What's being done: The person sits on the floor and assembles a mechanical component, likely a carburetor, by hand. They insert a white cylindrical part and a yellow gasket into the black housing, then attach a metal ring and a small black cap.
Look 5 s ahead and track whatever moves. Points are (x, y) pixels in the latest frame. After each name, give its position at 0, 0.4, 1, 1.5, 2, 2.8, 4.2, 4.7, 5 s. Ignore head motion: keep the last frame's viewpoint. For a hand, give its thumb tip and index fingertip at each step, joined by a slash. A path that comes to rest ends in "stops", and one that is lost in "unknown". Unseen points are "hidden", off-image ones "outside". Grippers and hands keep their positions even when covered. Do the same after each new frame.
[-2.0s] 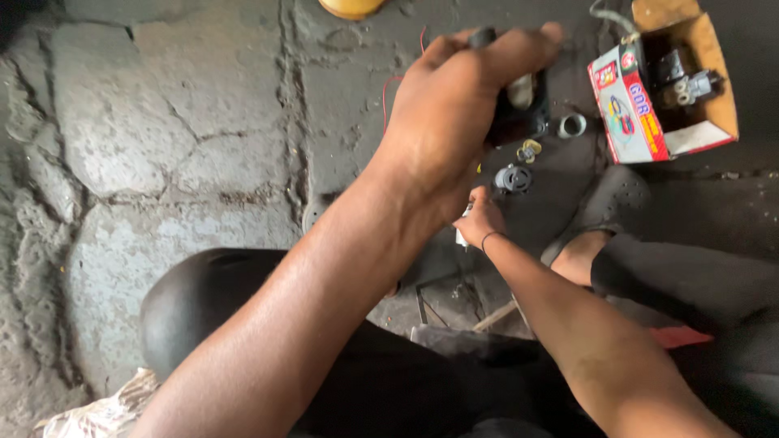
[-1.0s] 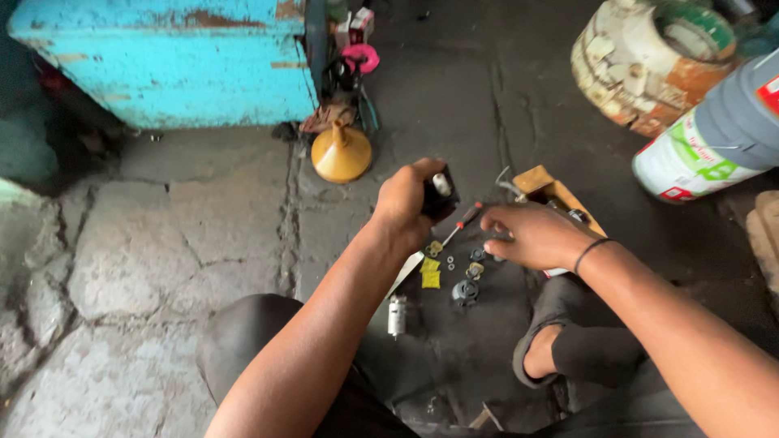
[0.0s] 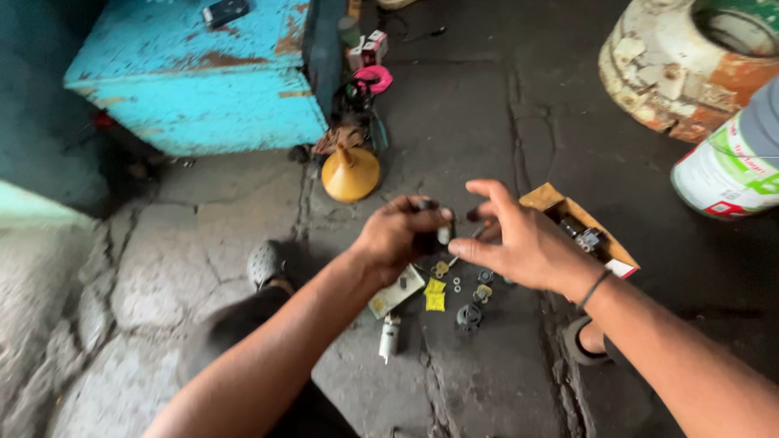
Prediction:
black plastic pump housing: (433, 231) (457, 220) (447, 218) (445, 218) (447, 220) (457, 223) (444, 219) (433, 226) (440, 224)
left hand: (444, 213)/(433, 204) (454, 196)/(455, 199) (439, 188)/(444, 195) (436, 189)/(442, 195) (435, 193)/(440, 198) (446, 193)/(450, 197) (435, 193)/(447, 200) (425, 187)/(448, 202) (433, 177)/(452, 199)
right hand: (457, 249)/(471, 185) (458, 234)/(458, 196) (459, 218)/(458, 195) (455, 218)/(455, 199) (482, 200)/(468, 200) (464, 226)/(461, 206) (455, 216)/(458, 189) (463, 206)/(467, 188) (457, 220)/(462, 192)

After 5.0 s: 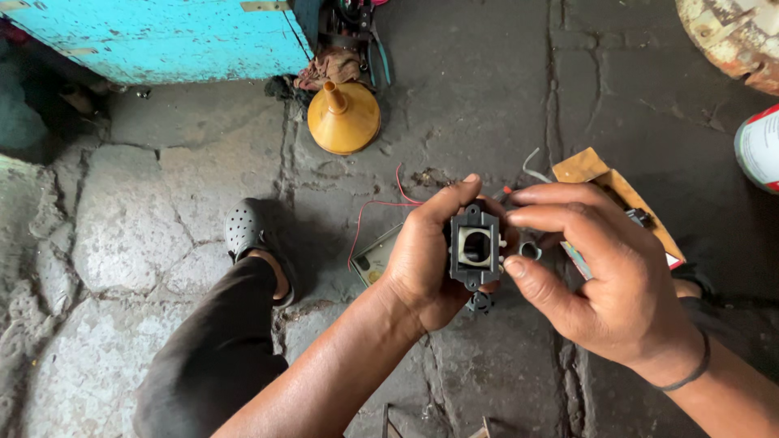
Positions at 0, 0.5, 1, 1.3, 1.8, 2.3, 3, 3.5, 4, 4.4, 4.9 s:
black plastic pump housing: (475, 247) (472, 248) (475, 239) (481, 235) (502, 209) (509, 211) (498, 209) (504, 210) (503, 226) (493, 236) (486, 237)
left hand: (467, 178)/(495, 214) (468, 182)/(495, 207) (453, 177)/(477, 204) (459, 174)/(479, 191) (469, 195)/(475, 193) (476, 200)/(484, 199) (471, 198)/(477, 195) (482, 217)/(486, 205) (473, 186)/(479, 194) (473, 184)/(508, 205) (471, 190)/(493, 211)
right hand: (510, 260)/(518, 218) (505, 273)/(514, 234) (508, 255)/(514, 224) (516, 253)/(520, 223) (526, 231)/(538, 202) (534, 230)/(546, 203) (541, 222)/(532, 220) (527, 229)/(520, 204) (536, 225)/(515, 208) (517, 239)/(507, 212) (515, 243)/(521, 227)

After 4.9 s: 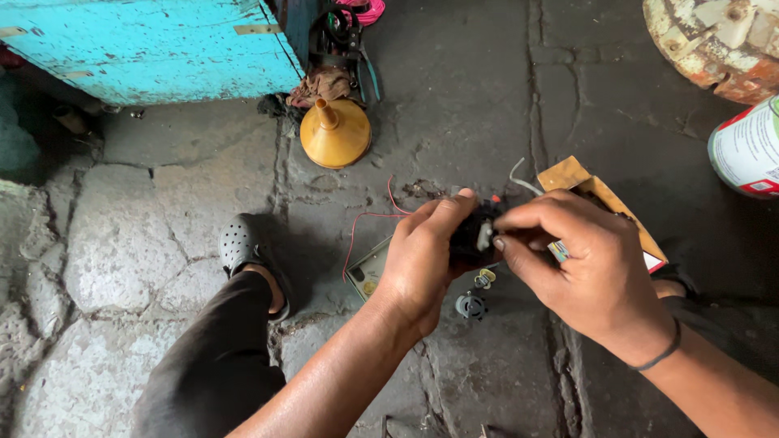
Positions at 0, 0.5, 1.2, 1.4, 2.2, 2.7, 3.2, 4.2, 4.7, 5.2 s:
black plastic pump housing: (476, 236) (480, 237) (480, 241) (478, 242) (473, 244) (406, 230) (446, 246) (477, 264) (438, 223) (361, 172)
left hand: (460, 192)/(483, 211) (479, 200)/(489, 215) (475, 200)/(486, 210) (475, 199)/(488, 214) (461, 200)/(483, 213) (393, 189)/(417, 211) (435, 205)/(448, 213) (473, 219)/(477, 229) (442, 202)/(438, 195) (347, 141)/(368, 143)
right hand: (504, 241)/(509, 225) (500, 241)/(507, 233) (497, 245)/(508, 232) (498, 244)/(507, 230) (509, 222)/(511, 212) (534, 217)/(540, 212) (514, 247)/(513, 237) (497, 256)/(501, 249) (514, 237)/(517, 229) (518, 234)/(522, 228)

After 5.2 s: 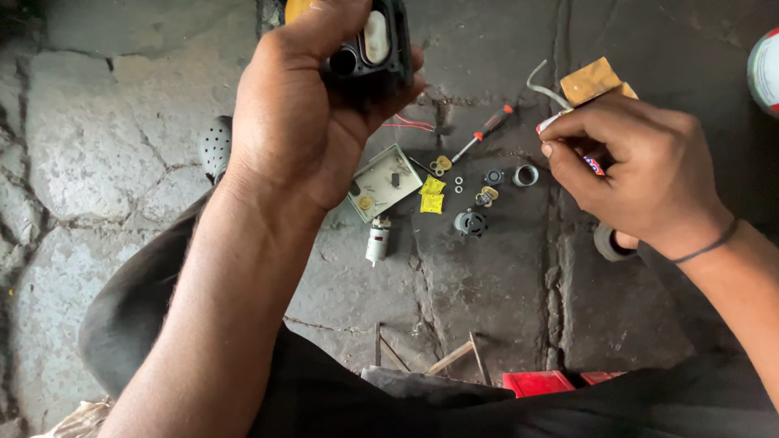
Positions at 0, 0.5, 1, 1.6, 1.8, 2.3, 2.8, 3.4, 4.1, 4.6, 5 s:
black plastic pump housing: (368, 46) (354, 59) (448, 139) (465, 150) (461, 147) (456, 140) (459, 141) (446, 139) (387, 100) (325, 85) (345, 90)
red and black screwdriver: (483, 133) (483, 133) (483, 133) (483, 133) (483, 133) (483, 133) (483, 133) (483, 133) (495, 119) (495, 122) (513, 102)
open printed cardboard box: (599, 122) (599, 122) (599, 122) (599, 122) (599, 122) (615, 136) (621, 138) (607, 143) (608, 137) stops
left hand: outside/(378, 5) (333, 13)/(359, 17) (445, 102)/(448, 99) (474, 114)/(473, 101) (468, 113)/(469, 101) (459, 112)/(462, 104) (459, 111)/(465, 107) (444, 107)/(452, 102) (371, 64)/(385, 64) (307, 60)/(317, 47) (330, 63)/(338, 56)
right hand: (552, 145)/(558, 136) (502, 154)/(505, 146) (532, 137)/(525, 136) (677, 71)/(660, 73) (583, 183)/(593, 167) (555, 207)/(573, 198) (594, 138)/(607, 118) (579, 144)/(581, 153) (494, 149)/(484, 134) (491, 138)/(487, 137) (501, 118)/(503, 106)

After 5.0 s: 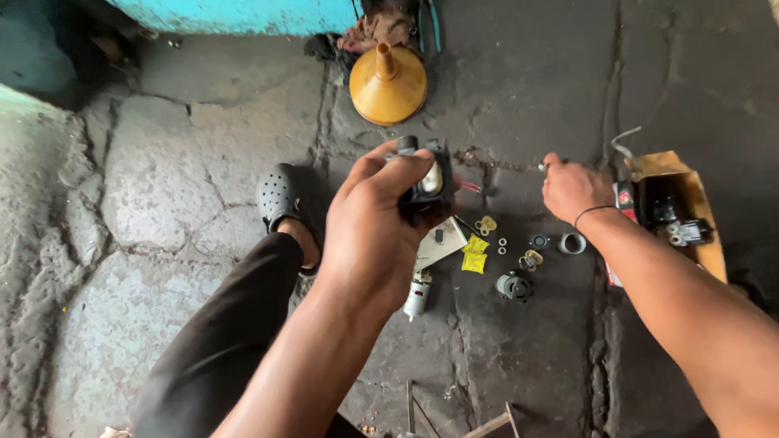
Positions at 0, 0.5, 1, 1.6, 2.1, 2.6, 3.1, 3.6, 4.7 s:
black plastic pump housing: (424, 178) (472, 206) (524, 229) (532, 229) (529, 223) (525, 221) (510, 206) (476, 194) (528, 218)
red and black screwdriver: (572, 178) (644, 352) (693, 285) (618, 243) (610, 237) (553, 281) (470, 299) (477, 311) (477, 311)
yellow square gasket cover: (473, 262) (473, 262) (473, 262) (473, 262) (473, 262) (473, 262) (473, 262) hidden (621, 268)
left hand: (416, 158)/(417, 142) (471, 176)/(471, 178) (532, 201)/(519, 191) (529, 200)/(515, 193) (524, 195)/(511, 191) (518, 190)/(512, 190) (501, 176)/(493, 174) (461, 166)/(457, 165) (523, 187)/(521, 184)
right hand: (548, 178)/(551, 166) (660, 237)/(625, 269) (592, 250)/(586, 249) (548, 245)/(559, 222) (545, 239)/(554, 208) (525, 244)/(532, 259) (462, 298)/(468, 295) (466, 236)/(467, 234) (618, 256)/(602, 254)

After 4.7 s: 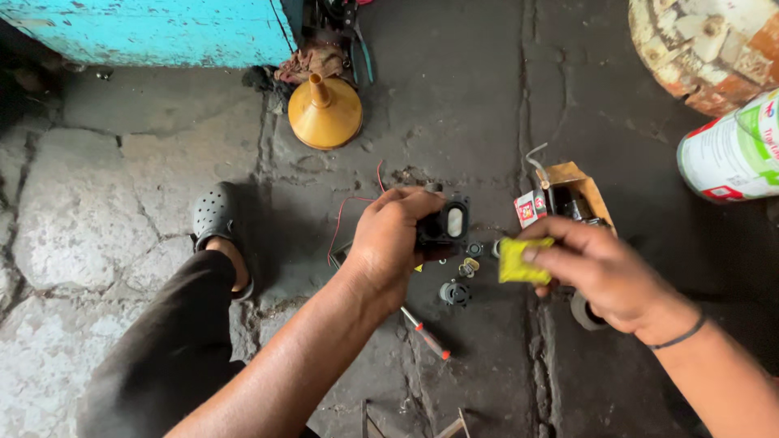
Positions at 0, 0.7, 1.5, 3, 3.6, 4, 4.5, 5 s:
black plastic pump housing: (444, 224) (447, 228) (443, 239) (466, 268) (461, 248) (454, 247) (455, 252) (458, 245)
yellow square gasket cover: (525, 260) (520, 210) (509, 225) (502, 214) (500, 207) (504, 213) (506, 211) (503, 204)
left hand: (435, 197)/(437, 195) (439, 202)/(440, 204) (438, 188)/(445, 201) (487, 230)/(487, 237) (479, 204)/(482, 214) (471, 209)/(475, 217) (476, 214)/(480, 221) (477, 209)/(480, 217)
right hand: (526, 252)/(515, 252) (527, 223)/(506, 202) (522, 237)/(526, 235) (533, 205)/(512, 200) (519, 212)/(505, 198) (518, 218)/(501, 198) (525, 204)/(511, 196) (524, 205)/(507, 196)

